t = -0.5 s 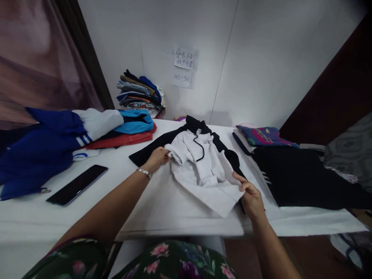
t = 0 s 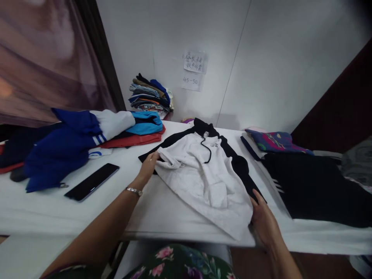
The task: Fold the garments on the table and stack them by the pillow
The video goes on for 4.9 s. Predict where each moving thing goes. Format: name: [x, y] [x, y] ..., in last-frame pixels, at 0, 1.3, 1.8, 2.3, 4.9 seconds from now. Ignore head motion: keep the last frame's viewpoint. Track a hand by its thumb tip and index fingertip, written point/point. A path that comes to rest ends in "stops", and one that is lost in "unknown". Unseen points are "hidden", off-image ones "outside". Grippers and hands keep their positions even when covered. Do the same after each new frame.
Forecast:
white hoodie with black sleeves: [203, 172] [192, 181] [193, 180] [186, 172] [184, 174]
left hand: [160, 155]/[160, 155] [135, 180]/[129, 188] [162, 150]/[158, 151] [151, 130]/[149, 129] unknown

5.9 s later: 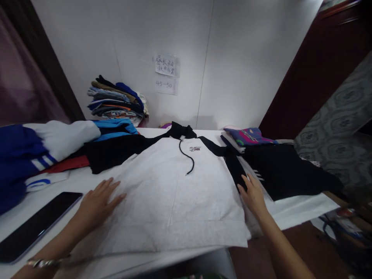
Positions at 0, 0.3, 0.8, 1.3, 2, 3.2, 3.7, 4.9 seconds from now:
white hoodie with black sleeves: [171, 186] [171, 186] [171, 186] [173, 187] [174, 187] [174, 188] [185, 184] [197, 183]
left hand: [123, 195]/[119, 183] [136, 183]/[132, 173] [141, 172]/[135, 166] stops
right hand: [239, 184]/[240, 176] [217, 196]/[216, 185] [218, 198]/[217, 188] [245, 181]/[247, 175] [265, 152]/[266, 147] [201, 218]/[197, 203] [248, 183]/[243, 180] [239, 208]/[241, 194]

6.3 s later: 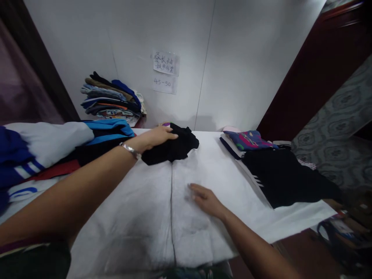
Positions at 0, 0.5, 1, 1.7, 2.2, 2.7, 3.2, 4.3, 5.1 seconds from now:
left hand: [180, 137]/[178, 136] [185, 188]/[182, 183] [184, 194]/[180, 184] [188, 198]/[190, 192] [192, 201]/[192, 190] [183, 216]/[189, 200] [189, 199]/[189, 186] [188, 203]/[189, 189] [190, 201]/[189, 188]
right hand: [191, 198]/[188, 188] [202, 164]/[201, 164] [199, 146]/[203, 144] [194, 145]/[199, 140] [194, 160]/[201, 152] [195, 164]/[198, 153] [196, 151]/[204, 145] [191, 147]/[196, 141] [177, 166]/[180, 158]

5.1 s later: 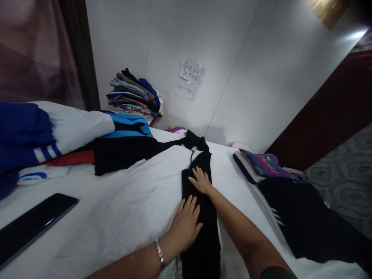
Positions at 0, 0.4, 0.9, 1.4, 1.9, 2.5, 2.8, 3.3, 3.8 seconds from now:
white hoodie with black sleeves: [170, 203] [170, 203] [170, 203] [170, 203] [170, 203] [170, 203] [167, 207] [166, 210] [167, 211]
left hand: [201, 224]/[200, 206] [204, 226]/[200, 208] [205, 227]/[201, 206] [200, 224]/[200, 206] [203, 222]/[201, 206] [191, 200]/[190, 193] [190, 200]/[186, 192] [199, 206]/[190, 217] [198, 214]/[189, 215]
right hand: [189, 177]/[192, 168] [190, 184]/[192, 175] [193, 190]/[191, 184] [201, 233]/[197, 213] outside/[195, 253] outside/[197, 271] outside outside [223, 250]/[217, 238]

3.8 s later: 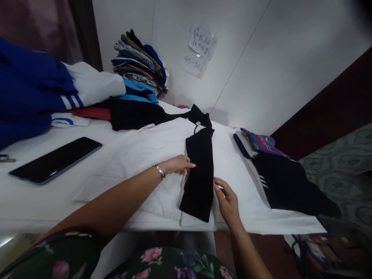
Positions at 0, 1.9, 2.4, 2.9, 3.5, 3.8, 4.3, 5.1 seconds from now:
left hand: [197, 168]/[189, 168] [189, 180]/[189, 174] [188, 167]/[186, 165] [196, 169]/[193, 173] [189, 172]/[182, 171] [192, 171]/[191, 167] [193, 162]/[192, 155] [193, 176]/[193, 161]
right hand: [214, 188]/[211, 183] [210, 181]/[214, 168] [216, 179]/[217, 170] [213, 188]/[219, 173] [212, 195]/[212, 183] [209, 200]/[209, 184] [216, 175]/[212, 171] [211, 131]/[213, 131]

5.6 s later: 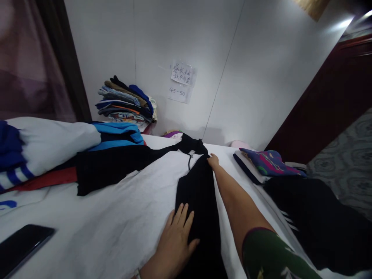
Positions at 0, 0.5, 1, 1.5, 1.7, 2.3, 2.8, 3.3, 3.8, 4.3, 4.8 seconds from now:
white hoodie with black sleeves: [164, 212] [165, 215] [167, 222] [167, 222] [167, 222] [163, 225] [162, 227] [162, 225] [157, 241] [155, 243] [159, 237]
left hand: [196, 243]/[194, 213] [197, 244]/[195, 213] [203, 244]/[195, 214] [204, 245]/[195, 214] [195, 221]/[188, 203] [102, 173]/[81, 162] [91, 156]/[91, 158] [101, 165]/[104, 160] [113, 133]/[114, 127] [135, 152]/[137, 141] [95, 238]/[94, 213]
right hand: [206, 157]/[208, 155] [206, 159]/[209, 158] [197, 166]/[200, 161] [190, 189]/[192, 178] stops

